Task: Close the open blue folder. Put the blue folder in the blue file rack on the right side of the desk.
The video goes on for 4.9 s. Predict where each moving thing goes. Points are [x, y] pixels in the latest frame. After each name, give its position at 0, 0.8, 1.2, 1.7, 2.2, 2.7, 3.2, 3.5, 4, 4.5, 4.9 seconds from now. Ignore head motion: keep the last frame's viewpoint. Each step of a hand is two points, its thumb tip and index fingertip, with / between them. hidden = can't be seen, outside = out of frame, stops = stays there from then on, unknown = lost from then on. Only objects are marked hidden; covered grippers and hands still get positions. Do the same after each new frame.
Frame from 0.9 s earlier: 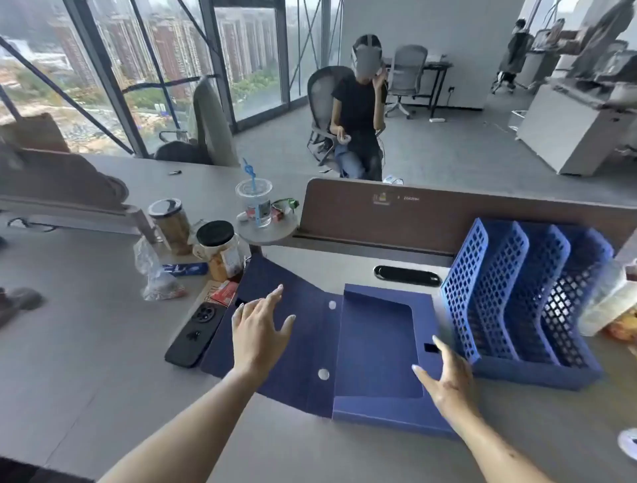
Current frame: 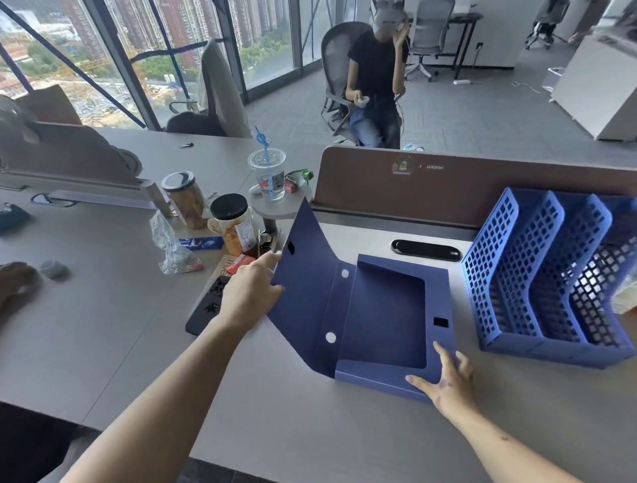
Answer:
blue box folder: [373, 324] [394, 313] [399, 319] [402, 326] [403, 326] [396, 290] [524, 275] outside [621, 256] [577, 234] [571, 228]
left hand: [279, 287]/[278, 251] [388, 311]/[352, 269] [405, 330]/[372, 287] [410, 337]/[384, 289] [411, 337]/[383, 288] [397, 310]/[362, 262] [499, 315]/[475, 239] [610, 326]/[571, 242] outside/[592, 185] [580, 270]/[561, 183] [565, 263]/[564, 182]
right hand: [407, 378]/[436, 346] [427, 304]/[432, 275] [429, 336]/[451, 303] [435, 349]/[451, 319] [439, 342]/[454, 317] [428, 307]/[461, 267] [590, 279]/outside outside outside [578, 276]/outside [564, 272]/[628, 251]

